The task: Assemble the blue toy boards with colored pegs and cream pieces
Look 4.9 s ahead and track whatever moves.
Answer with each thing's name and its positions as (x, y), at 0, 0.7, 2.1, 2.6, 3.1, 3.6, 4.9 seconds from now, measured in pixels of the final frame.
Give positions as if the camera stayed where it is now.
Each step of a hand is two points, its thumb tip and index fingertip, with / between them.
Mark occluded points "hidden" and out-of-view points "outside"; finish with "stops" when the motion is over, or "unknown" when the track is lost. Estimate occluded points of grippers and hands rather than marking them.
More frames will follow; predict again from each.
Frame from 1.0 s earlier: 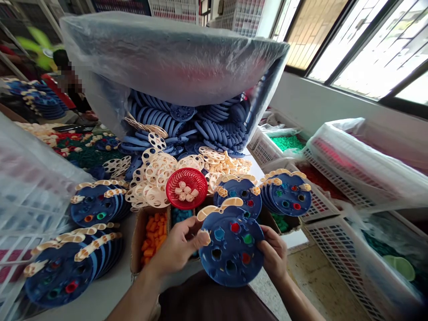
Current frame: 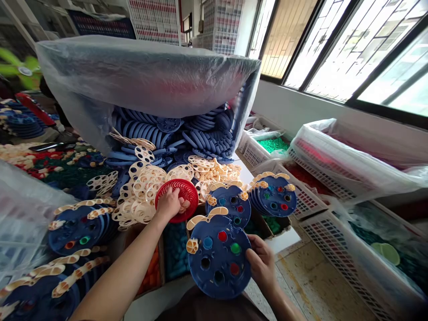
blue toy board with colored pegs: (219, 256) (217, 257) (216, 259) (215, 269) (214, 273) (214, 267) (191, 262)
small cream plastic piece: (192, 245) (189, 248) (187, 251) (185, 257) (184, 266) (182, 256) (166, 248)
small cream plastic piece: hidden (173, 204) (200, 216) (232, 239) (231, 237) (228, 236) (208, 236)
left hand: (177, 198)/(181, 194) (183, 203)/(180, 195) (208, 224)/(205, 207) (233, 246)/(240, 243) (231, 244)/(232, 238) (189, 265)/(194, 252) (145, 217)/(143, 222)
right hand: (244, 247)/(239, 238) (241, 249)/(237, 240) (240, 252)/(235, 242) (240, 257)/(233, 246) (242, 264)/(235, 252) (238, 264)/(233, 248) (211, 253)/(208, 247)

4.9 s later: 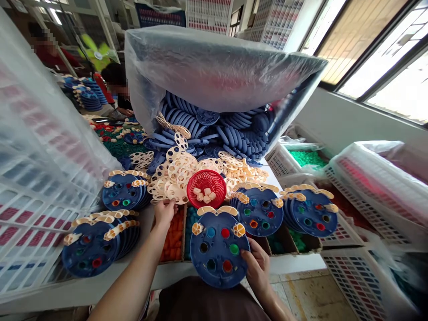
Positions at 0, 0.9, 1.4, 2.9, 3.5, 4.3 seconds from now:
blue toy board with colored pegs: (219, 249) (212, 242) (220, 247) (228, 248) (227, 246) (223, 240)
small red plastic basket: (206, 189) (208, 188) (190, 192) (200, 217) stops
small cream plastic piece: (197, 229) (193, 224) (200, 226) (208, 223) (208, 222) (205, 220)
small cream plastic piece: (239, 230) (230, 224) (237, 231) (246, 232) (243, 231) (238, 225)
bunch of cream perforated discs: (172, 178) (172, 178) (172, 178) (175, 176) (179, 172) (178, 173)
left hand: (176, 197)/(173, 201) (189, 192)/(184, 190) (174, 196)/(175, 194) (173, 195)/(177, 187) (179, 158)/(181, 159) (193, 186)/(186, 170)
right hand: (241, 247)/(237, 240) (232, 239)/(227, 235) (240, 246)/(235, 242) (248, 249)/(243, 242) (246, 248)/(241, 240) (241, 241)/(236, 237)

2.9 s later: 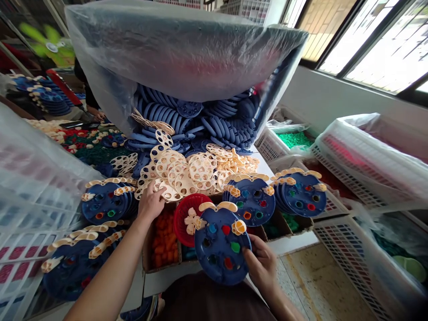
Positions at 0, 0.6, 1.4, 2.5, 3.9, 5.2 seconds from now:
blue toy board with colored pegs: (222, 246) (221, 245) (216, 239) (219, 240) (203, 248) (155, 224)
small red plastic basket: (191, 219) (191, 219) (191, 219) (190, 218) (182, 186) (182, 186)
small cream plastic piece: (239, 227) (235, 227) (229, 222) (232, 223) (222, 224) (171, 206)
left hand: (162, 198)/(165, 189) (162, 159)/(164, 159) (182, 186)/(172, 169) (191, 198)/(191, 194) (180, 225)/(185, 219) (143, 212)/(143, 212)
right hand: (242, 245)/(237, 238) (240, 244)/(235, 236) (234, 238)/(229, 234) (237, 238)/(231, 234) (223, 241)/(220, 239) (222, 233)/(218, 237)

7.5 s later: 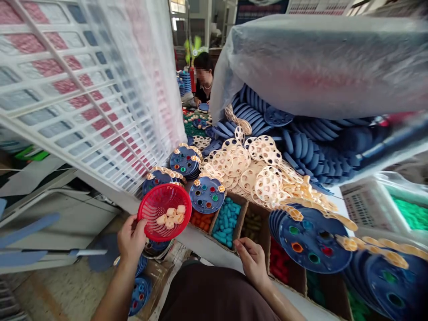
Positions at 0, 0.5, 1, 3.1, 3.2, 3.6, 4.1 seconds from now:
blue toy board with colored pegs: (137, 295) (137, 295) (137, 295) (99, 283) (97, 296) (204, 293) (224, 268)
small red plastic basket: (165, 212) (165, 230) stops
left hand: (144, 219)/(143, 218) (153, 244)/(154, 245) (153, 241)/(157, 244) (92, 301)/(98, 297) (87, 307)/(96, 302) (178, 289)/(180, 271) (202, 258)/(209, 257)
right hand: (235, 240)/(233, 251) (230, 246)/(230, 256) (237, 250)/(235, 260) unknown

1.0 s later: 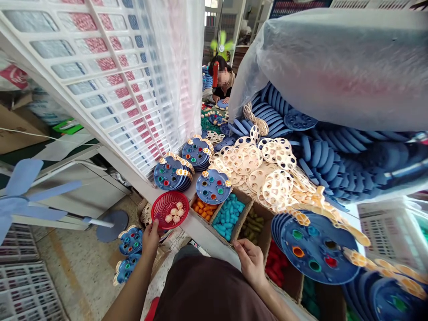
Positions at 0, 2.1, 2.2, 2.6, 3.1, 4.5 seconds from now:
blue toy board with colored pegs: (128, 268) (106, 245) (104, 254) (198, 268) (221, 249) (243, 249)
left hand: (157, 218)/(160, 223) (99, 259)/(104, 257) (95, 262)/(102, 260) (175, 261)/(179, 247) (202, 238)/(207, 240) unknown

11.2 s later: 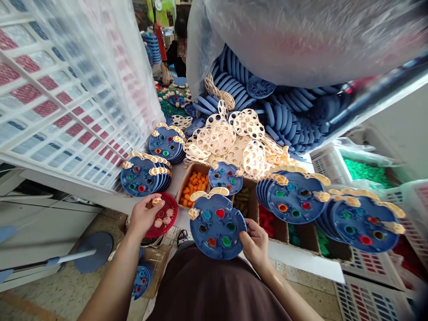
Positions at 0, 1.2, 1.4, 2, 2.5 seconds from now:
blue toy board with colored pegs: (217, 226) (218, 256) (219, 251) (227, 211) (227, 172)
small cream plastic piece: (194, 213) (187, 244) (187, 238) (212, 184) hidden
small cream plastic piece: (157, 202) (240, 230) (240, 225) (252, 201) (244, 167)
left hand: (163, 201)/(160, 196) (235, 242)/(236, 239) (237, 238)/(242, 222) (223, 185)/(218, 180) (225, 156)/(219, 161)
right hand: (239, 233)/(233, 227) (249, 257)/(236, 249) (250, 253)/(238, 246) (262, 235)/(250, 228) (272, 248)/(260, 246)

